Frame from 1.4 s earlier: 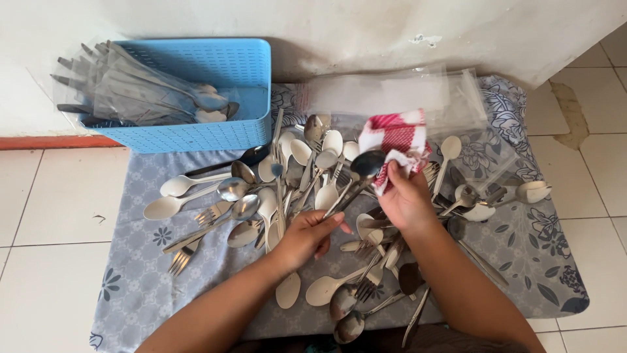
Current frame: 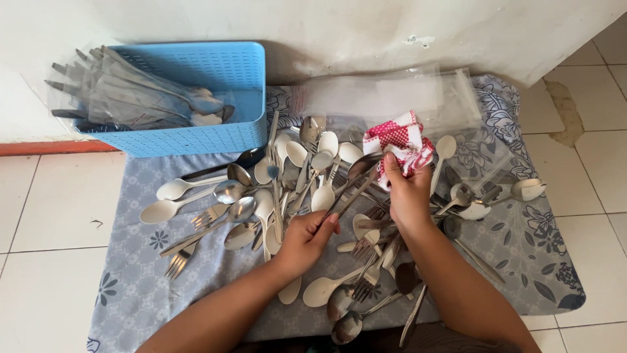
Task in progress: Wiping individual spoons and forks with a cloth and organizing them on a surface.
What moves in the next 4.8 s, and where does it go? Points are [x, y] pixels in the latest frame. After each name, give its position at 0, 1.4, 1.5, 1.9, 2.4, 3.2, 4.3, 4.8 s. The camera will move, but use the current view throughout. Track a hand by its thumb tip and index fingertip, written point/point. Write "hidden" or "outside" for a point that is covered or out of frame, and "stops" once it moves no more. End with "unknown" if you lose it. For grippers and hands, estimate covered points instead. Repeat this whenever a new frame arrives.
red and white checkered cloth: [400, 145] [393, 162] [395, 159] [405, 145] [407, 142] [369, 158] [375, 157] [399, 143]
metal spoon: [351, 181] [346, 191] [347, 191] [347, 187] [329, 168] [341, 197] [340, 188] [344, 176]
metal fork: [361, 189] [355, 193] [356, 193] [360, 191] [356, 165] [351, 193] [352, 194] [358, 186]
left hand: [333, 216]/[336, 236] [332, 217]/[332, 236] [332, 216]/[332, 236] [332, 216]/[335, 237] [323, 208]/[335, 223] [333, 217]/[331, 238] [330, 210]/[324, 239] [330, 210]/[323, 240]
right hand: [387, 156]/[396, 147] [379, 169]/[399, 159] [380, 169]/[402, 157] [388, 158]/[403, 145] [418, 138]/[407, 133] [365, 169]/[370, 162] [367, 171]/[383, 152] [389, 147]/[402, 138]

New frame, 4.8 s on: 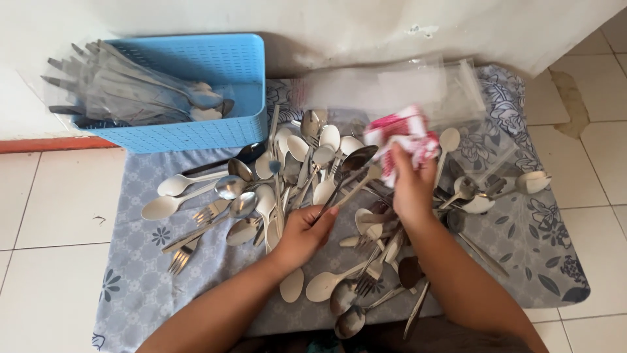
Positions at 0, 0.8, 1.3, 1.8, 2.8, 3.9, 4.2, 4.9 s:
red and white checkered cloth: [403, 140] [401, 145] [374, 155] [352, 189] [364, 181] [443, 144] [433, 142] [375, 158]
metal spoon: [347, 174] [352, 185] [334, 189] [337, 193] [342, 200] [329, 168] [323, 162] [339, 182]
metal fork: [361, 184] [353, 193] [345, 195] [346, 200] [348, 209] [366, 186] [357, 175] [351, 182]
left hand: [333, 208]/[326, 238] [344, 219]/[340, 232] [327, 205]/[343, 208] [341, 223]/[343, 243] [333, 206]/[344, 221] [324, 204]/[339, 203] [320, 201]/[337, 190] [330, 211]/[339, 231]
right hand: [392, 145]/[405, 135] [398, 150]/[410, 132] [372, 160]/[371, 162] [353, 205]/[363, 171] [354, 186]/[368, 173] [444, 143]/[460, 139] [453, 141]/[453, 137] [372, 165]/[373, 146]

